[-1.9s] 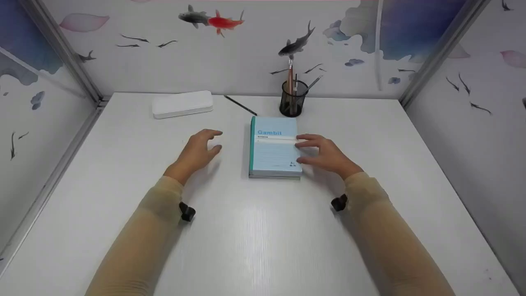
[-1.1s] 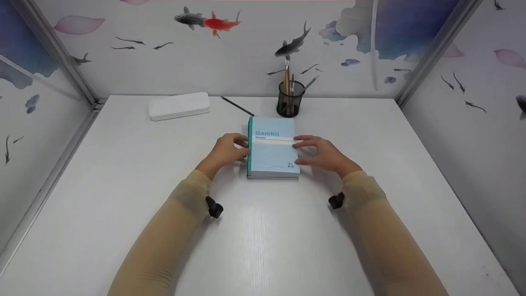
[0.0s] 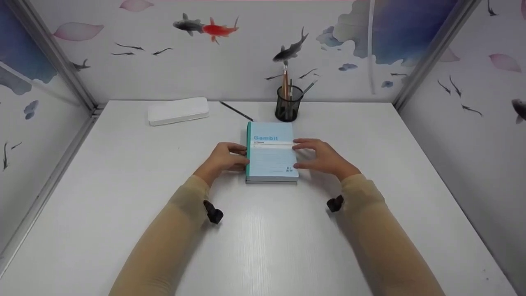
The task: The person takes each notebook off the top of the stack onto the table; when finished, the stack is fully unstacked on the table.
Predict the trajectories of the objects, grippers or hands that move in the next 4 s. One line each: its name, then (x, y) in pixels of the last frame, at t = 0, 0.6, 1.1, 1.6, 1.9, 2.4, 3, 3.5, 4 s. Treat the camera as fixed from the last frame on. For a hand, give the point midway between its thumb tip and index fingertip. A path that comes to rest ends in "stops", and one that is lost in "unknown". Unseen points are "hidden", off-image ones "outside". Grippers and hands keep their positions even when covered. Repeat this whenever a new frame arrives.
light blue notebook: (272, 149) (267, 150) (265, 148) (245, 146) (221, 142) (214, 150) (215, 155) stops
left hand: (253, 156) (247, 156) (246, 153) (225, 151) (200, 150) (196, 155) (199, 160) (199, 161) (200, 164)

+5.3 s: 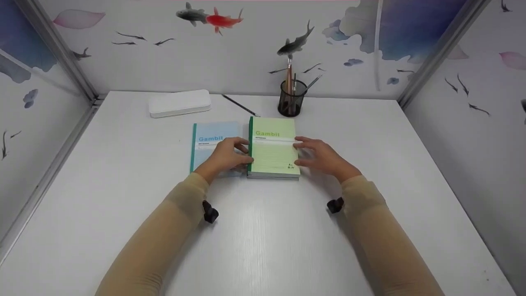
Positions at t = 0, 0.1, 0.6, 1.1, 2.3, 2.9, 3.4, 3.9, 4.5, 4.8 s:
light green notebook: (274, 146) (274, 146) (272, 145) (269, 143) (236, 136) (182, 134) (161, 142) (158, 148) stops
left hand: (256, 153) (256, 153) (253, 154) (251, 150) (214, 146) (161, 145) (141, 153) (137, 158) (142, 165) (143, 166)

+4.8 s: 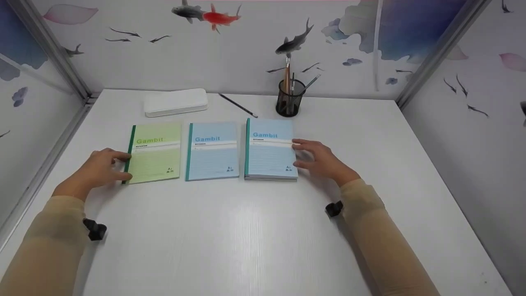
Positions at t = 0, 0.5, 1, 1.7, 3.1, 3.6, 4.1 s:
left hand: (138, 167) (153, 159) (202, 154) (250, 161) stops

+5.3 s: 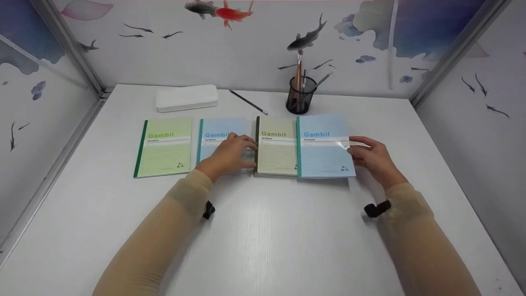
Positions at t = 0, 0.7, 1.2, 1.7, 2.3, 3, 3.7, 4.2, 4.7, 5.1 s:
light blue notebook: (325, 146) (334, 151) stops
beige notebook with dark spine: (279, 146) (279, 146) (279, 146) (279, 146) (279, 146) (279, 146) (281, 146) (285, 146) (291, 146) (299, 146)
right hand: (351, 144) (359, 148) (357, 150) (353, 158) (342, 150) (309, 147) (304, 147) (310, 147) (318, 146) (326, 144)

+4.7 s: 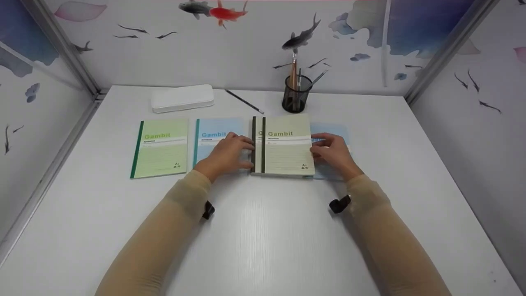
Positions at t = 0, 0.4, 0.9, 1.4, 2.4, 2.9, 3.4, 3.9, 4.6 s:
beige notebook with dark spine: (288, 145) (295, 145) (319, 146) (349, 148) (385, 157) stops
right hand: (314, 144) (322, 142) (346, 144) (377, 147) (411, 156) (405, 162) (402, 164) (376, 153) (318, 150)

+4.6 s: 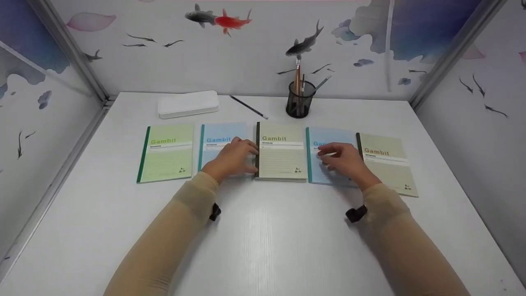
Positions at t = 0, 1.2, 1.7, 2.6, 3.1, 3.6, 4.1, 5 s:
beige notebook with dark spine: (281, 150) (281, 150) (282, 150) (288, 152) (295, 156) (299, 171) (296, 197) (288, 222)
right hand: (322, 155) (304, 146) (305, 146) (312, 144) (320, 148) (324, 161) (323, 187) (315, 211)

